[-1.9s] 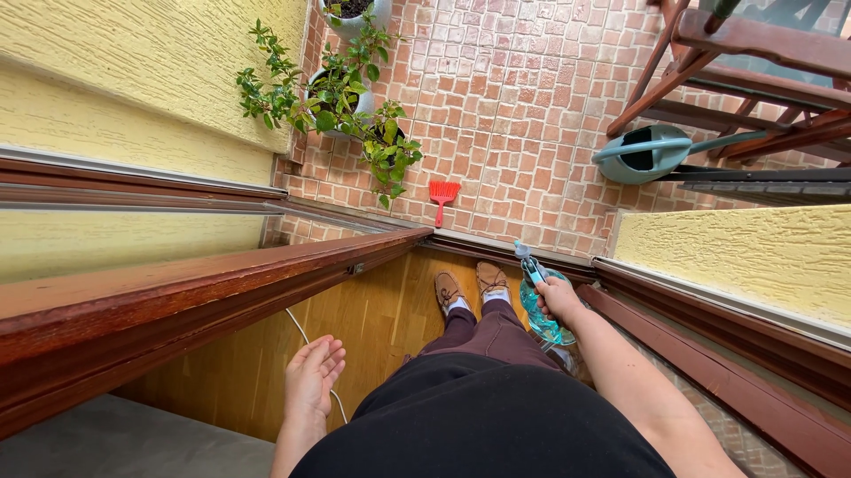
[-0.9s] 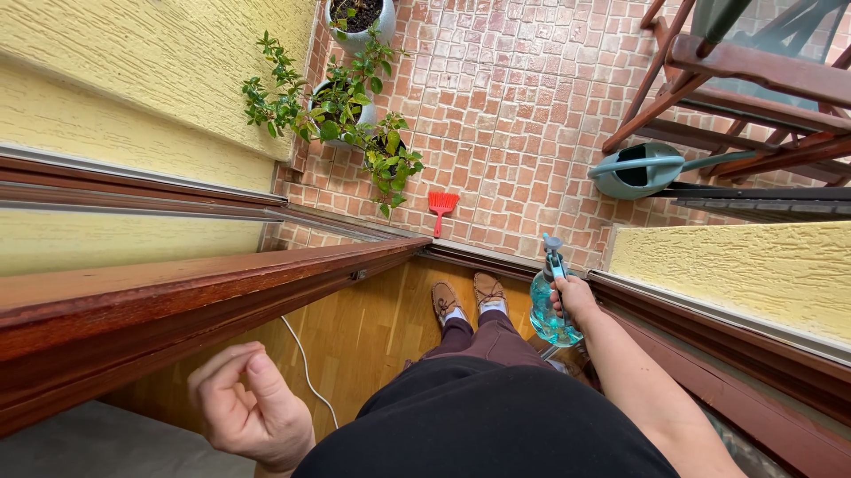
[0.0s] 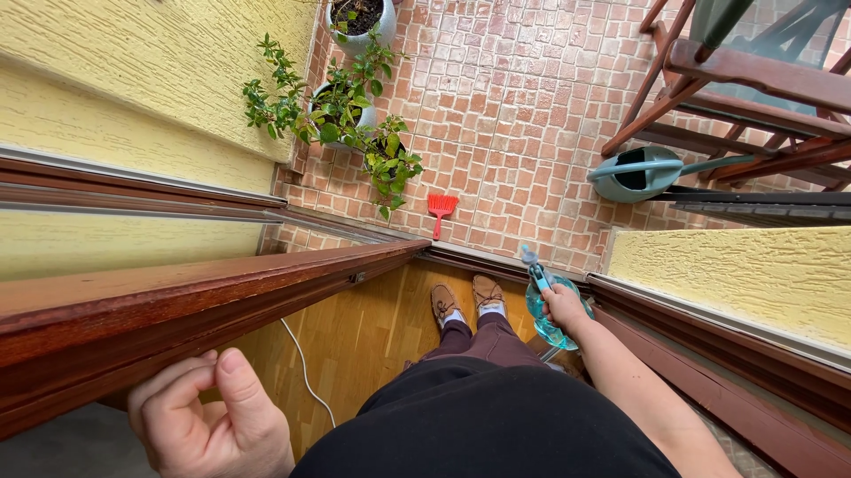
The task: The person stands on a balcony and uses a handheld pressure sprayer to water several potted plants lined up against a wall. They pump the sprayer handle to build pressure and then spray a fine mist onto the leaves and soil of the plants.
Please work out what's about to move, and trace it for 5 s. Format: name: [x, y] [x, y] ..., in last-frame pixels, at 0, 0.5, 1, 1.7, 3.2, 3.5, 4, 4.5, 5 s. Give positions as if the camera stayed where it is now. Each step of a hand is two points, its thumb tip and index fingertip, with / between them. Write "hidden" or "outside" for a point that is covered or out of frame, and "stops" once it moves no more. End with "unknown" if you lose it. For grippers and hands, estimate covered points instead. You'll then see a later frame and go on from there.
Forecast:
turquoise pressure sprayer: [548, 300] [539, 295] [536, 286] [525, 271] [532, 273] [531, 273] [528, 268] [537, 259] [525, 265]
left hand: [222, 349]/[218, 374] [142, 396]/[82, 427] [77, 391]/outside [10, 422]/outside [19, 413]/outside [21, 418]/outside [20, 423]/outside [19, 425]/outside [18, 428]/outside
right hand: [544, 291]/[542, 300] [537, 287]/[536, 296] [532, 280]/[530, 289] [520, 266]/[520, 275] [532, 267]/[529, 277] [532, 269]/[529, 279] [530, 264]/[527, 274] [538, 254]/[534, 264] [524, 263]/[523, 273]

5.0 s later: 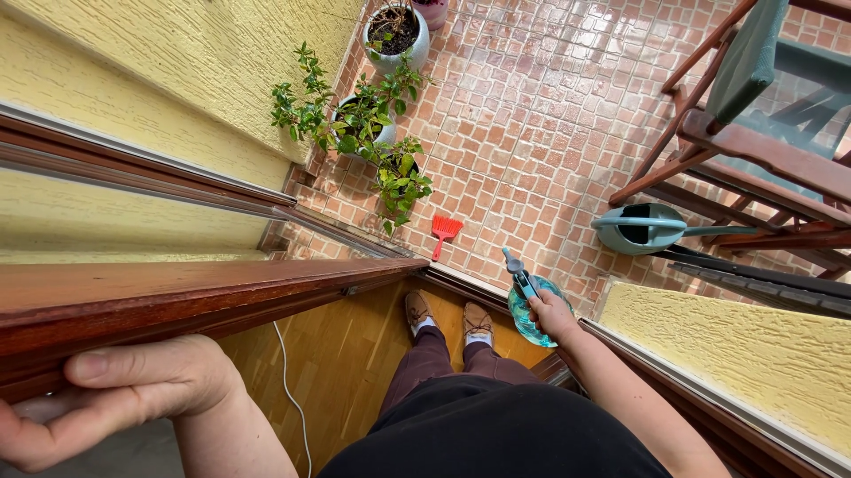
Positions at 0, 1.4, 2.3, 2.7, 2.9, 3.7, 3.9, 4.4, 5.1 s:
turquoise pressure sprayer: [533, 300] [543, 303] [542, 310] [541, 308] [542, 307] [542, 302] [540, 304] [542, 312] [552, 333]
left hand: [69, 372]/outside [72, 369]/outside [71, 366]/outside [76, 360]/outside [77, 358]/[3, 384] [88, 346]/[4, 379] [92, 342]/[9, 379] [88, 346]/[12, 371] [88, 349]/[16, 374]
right hand: [532, 298]/[530, 307] [545, 300]/[542, 310] [546, 308]/[542, 317] [544, 308]/[540, 317] [545, 309]/[540, 318] [545, 306]/[540, 313] [541, 309]/[538, 317] [546, 312]/[541, 321] [556, 324]/[551, 332]

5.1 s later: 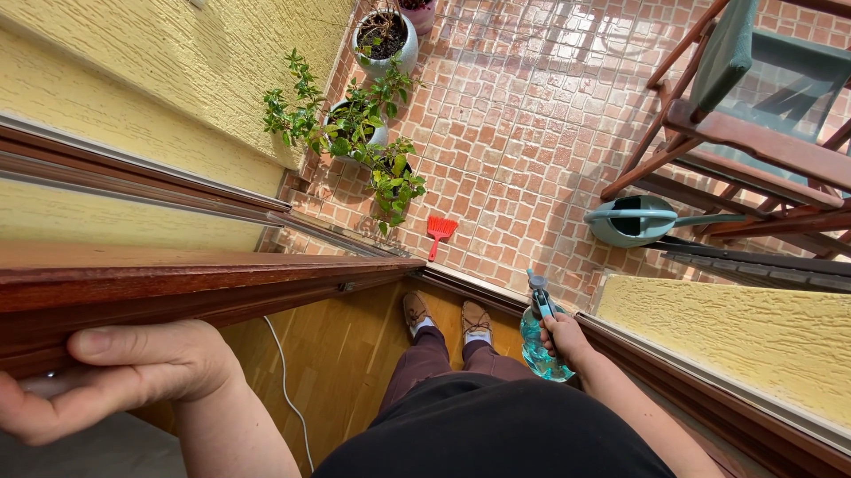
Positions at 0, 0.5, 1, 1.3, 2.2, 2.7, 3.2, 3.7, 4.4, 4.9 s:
turquoise pressure sprayer: [544, 327] [544, 330] [542, 327] [538, 319] [535, 303] [533, 300] [524, 324] [501, 314] [481, 307] [471, 305]
left hand: [74, 345]/[0, 369] [70, 351]/outside [69, 351]/outside [69, 351]/outside [73, 349]/[1, 372] [70, 351]/outside [57, 354]/outside [54, 365]/outside [48, 376]/outside [42, 378]/outside
right hand: [548, 318]/[542, 326] [546, 321]/[541, 330] [543, 322]/[539, 330] [541, 317]/[537, 325] [537, 305]/[533, 313] [534, 304]/[532, 312] [518, 320]/[521, 329] [496, 315]/[503, 325] [474, 311]/[482, 321] [466, 310]/[476, 320]

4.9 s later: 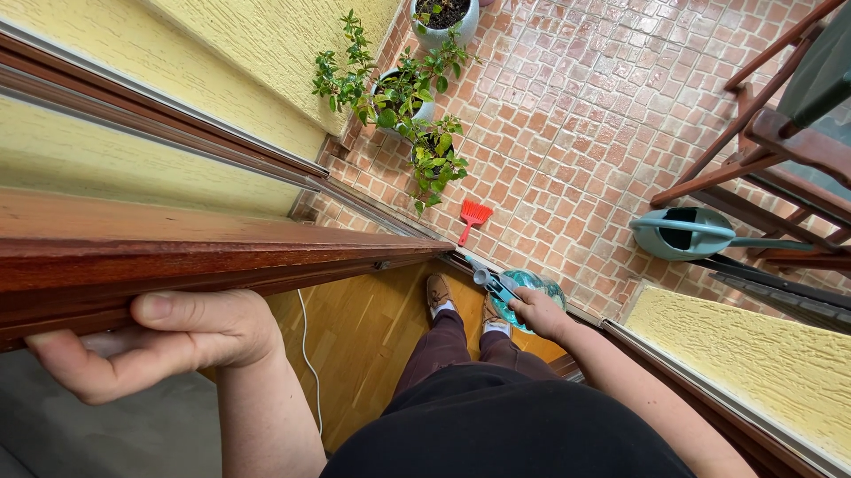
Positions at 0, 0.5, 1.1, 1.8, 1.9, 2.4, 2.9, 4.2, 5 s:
turquoise pressure sprayer: [516, 296] [515, 289] [525, 297] [527, 296] [528, 296] [523, 291] [533, 296] [540, 319] [546, 311]
left hand: [134, 309]/[43, 340] [131, 312]/[41, 342] [128, 316]/[37, 348] [127, 314]/[36, 341] [130, 313]/[37, 339] [135, 305]/[46, 333] [140, 299]/[53, 327] [592, 282]/[556, 276] [595, 280]/[570, 287]
right hand: [510, 300]/[519, 312] [509, 294]/[517, 306] [518, 299]/[525, 311] [522, 301]/[528, 312] [521, 300]/[527, 311] [519, 297]/[523, 308] [527, 295]/[532, 311] [523, 321]/[530, 333] [528, 321]/[535, 329]

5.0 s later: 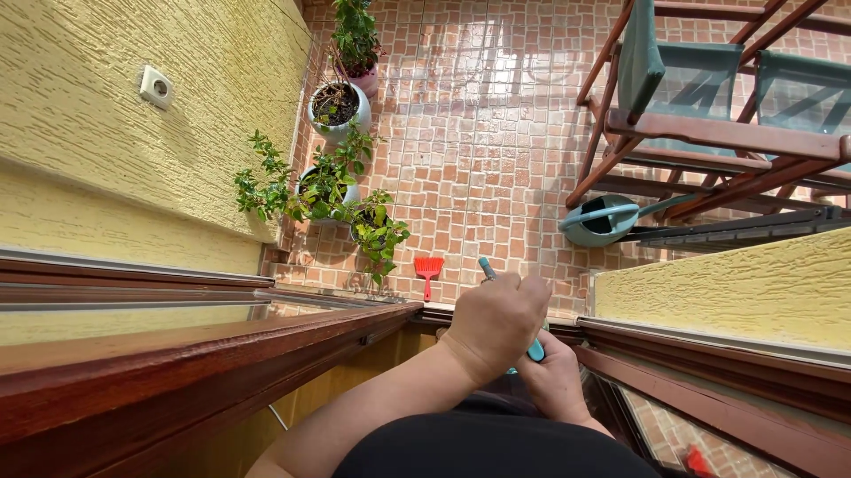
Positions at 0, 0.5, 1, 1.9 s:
turquoise pressure sprayer: [521, 335] [518, 312] stops
left hand: [546, 292]/[530, 306] [535, 256]/[519, 267] [536, 265]/[515, 273] [531, 258]/[512, 266]
right hand: [511, 349]/[520, 354] [504, 317]/[515, 330] [503, 314]/[514, 328] [496, 314]/[509, 326]

